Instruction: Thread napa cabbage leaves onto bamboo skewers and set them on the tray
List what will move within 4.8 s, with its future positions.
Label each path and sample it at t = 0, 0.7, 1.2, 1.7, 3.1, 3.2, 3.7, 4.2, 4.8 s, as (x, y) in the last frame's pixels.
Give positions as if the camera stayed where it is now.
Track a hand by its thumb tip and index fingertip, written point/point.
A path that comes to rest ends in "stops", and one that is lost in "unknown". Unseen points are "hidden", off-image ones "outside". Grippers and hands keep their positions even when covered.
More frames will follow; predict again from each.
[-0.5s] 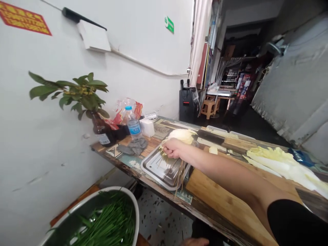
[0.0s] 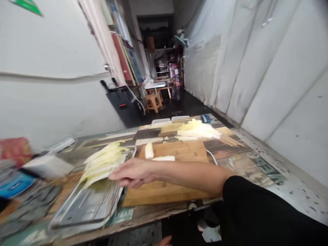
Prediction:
bamboo skewer: hidden hidden hidden (222, 140) (214, 144) (214, 148) (226, 139) (231, 139) (232, 139)
broad napa cabbage leaf: hidden hidden hidden (198, 137) (201, 146) (205, 151) (197, 139) (200, 137) (200, 138)
right hand: (108, 178)/(119, 180) (227, 140)/(229, 137) (224, 140)/(226, 136) (224, 139)/(226, 135) (207, 142)/(200, 138) (207, 143)/(199, 140) (218, 139)/(209, 138) (217, 141)/(209, 140) (218, 141)/(211, 140)

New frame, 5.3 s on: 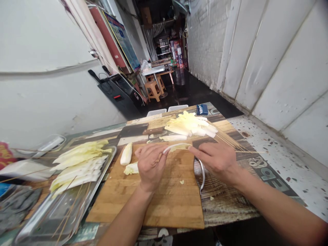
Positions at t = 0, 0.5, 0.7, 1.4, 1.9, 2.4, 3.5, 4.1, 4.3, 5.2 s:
broad napa cabbage leaf: (176, 146) (176, 146) (176, 147) (179, 148) (180, 148) (177, 150) (182, 138) (181, 139) (181, 138) (176, 144)
left hand: (168, 149)/(168, 148) (168, 149)/(169, 148) (168, 149)/(170, 148) (170, 151)/(173, 151) (171, 154)/(176, 153) (119, 144)/(102, 133) (137, 142)/(139, 134) (133, 141)/(133, 133) (134, 141)/(134, 133) (169, 152)/(170, 145)
right hand: (199, 151)/(190, 148) (200, 151)/(190, 148) (199, 151)/(191, 149) (199, 152)/(191, 149) (198, 152)/(190, 150) (197, 151)/(189, 150) (202, 141)/(197, 136) (202, 142)/(196, 137) (202, 142)/(196, 137) (195, 152)/(189, 148)

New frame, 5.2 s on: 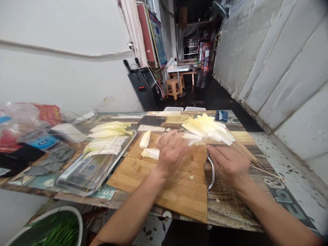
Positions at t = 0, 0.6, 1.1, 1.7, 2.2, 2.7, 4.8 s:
bamboo skewer: (236, 160) (229, 159) (225, 161) (221, 163) (221, 163) (221, 163) hidden
broad napa cabbage leaf: (195, 141) (191, 144) (190, 145) (188, 146) (189, 146) (189, 146) hidden
left hand: (188, 146)/(191, 140) (178, 141)/(182, 135) unknown
right hand: (212, 152)/(207, 147) (207, 154)/(204, 154) unknown

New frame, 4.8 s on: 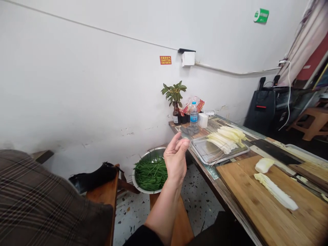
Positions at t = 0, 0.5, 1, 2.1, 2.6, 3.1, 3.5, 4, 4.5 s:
left hand: (188, 141)/(180, 133) (225, 165)/(217, 150) outside outside outside outside outside outside outside

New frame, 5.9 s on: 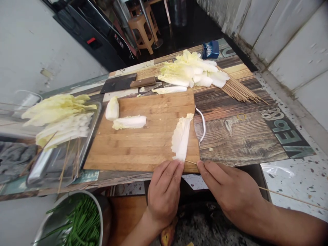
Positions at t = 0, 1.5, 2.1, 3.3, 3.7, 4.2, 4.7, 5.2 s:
bamboo skewer: (243, 182) (251, 189) (235, 183) (249, 156) (229, 89) (224, 93) (247, 78) (285, 69)
broad napa cabbage leaf: (181, 137) (182, 138) (182, 137) (172, 157) (176, 96) (185, 97) (195, 85) (238, 36)
narrow napa cabbage leaf: (170, 90) (170, 90) (170, 90) (170, 90) (170, 90) (170, 90) (170, 90) (183, 88)
left hand: (175, 175)/(184, 165) (174, 174)/(185, 163) (175, 175)/(186, 163) (188, 161)/(192, 152) (188, 63)/(189, 78) (194, 78)/(191, 86) (195, 83)/(195, 96) (186, 87)/(183, 84)
right hand: (214, 176)/(199, 166) (226, 184)/(202, 165) (204, 171)/(191, 162) (224, 154)/(205, 159) (195, 74)/(187, 81) (198, 86)/(196, 93) (224, 64)/(215, 74) (280, 33)/(259, 40)

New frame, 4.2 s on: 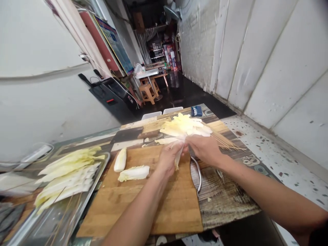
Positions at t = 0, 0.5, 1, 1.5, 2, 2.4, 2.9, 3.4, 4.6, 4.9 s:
bamboo skewer: (208, 147) (219, 140) (238, 136) (244, 141) (210, 145) (188, 159) (187, 187) (211, 226) (213, 138) (202, 137)
broad napa cabbage leaf: (180, 150) (187, 143) (206, 120) (209, 125) (177, 141) (148, 160) (157, 167) (155, 186) (209, 146) (195, 145)
narrow napa cabbage leaf: (167, 141) (167, 141) (179, 137) (174, 135) (163, 184) (154, 191) (154, 191) hidden (164, 163) (165, 163)
left hand: (185, 141)/(184, 142) (185, 145)/(188, 149) (181, 138)/(178, 135) (179, 133)/(177, 130) (157, 164)/(158, 155) (68, 211)/(97, 175) (168, 173)/(179, 165) (181, 173)/(181, 171) (174, 177)/(181, 174) (169, 146)/(169, 140)
right hand: (188, 142)/(188, 146) (203, 132)/(198, 135) (226, 120)/(218, 120) (224, 123)/(215, 123) (197, 145)/(193, 141) (180, 156)/(174, 153) (181, 183)/(176, 183) (194, 202)/(194, 212) (225, 155)/(218, 141) (209, 146)/(203, 139)

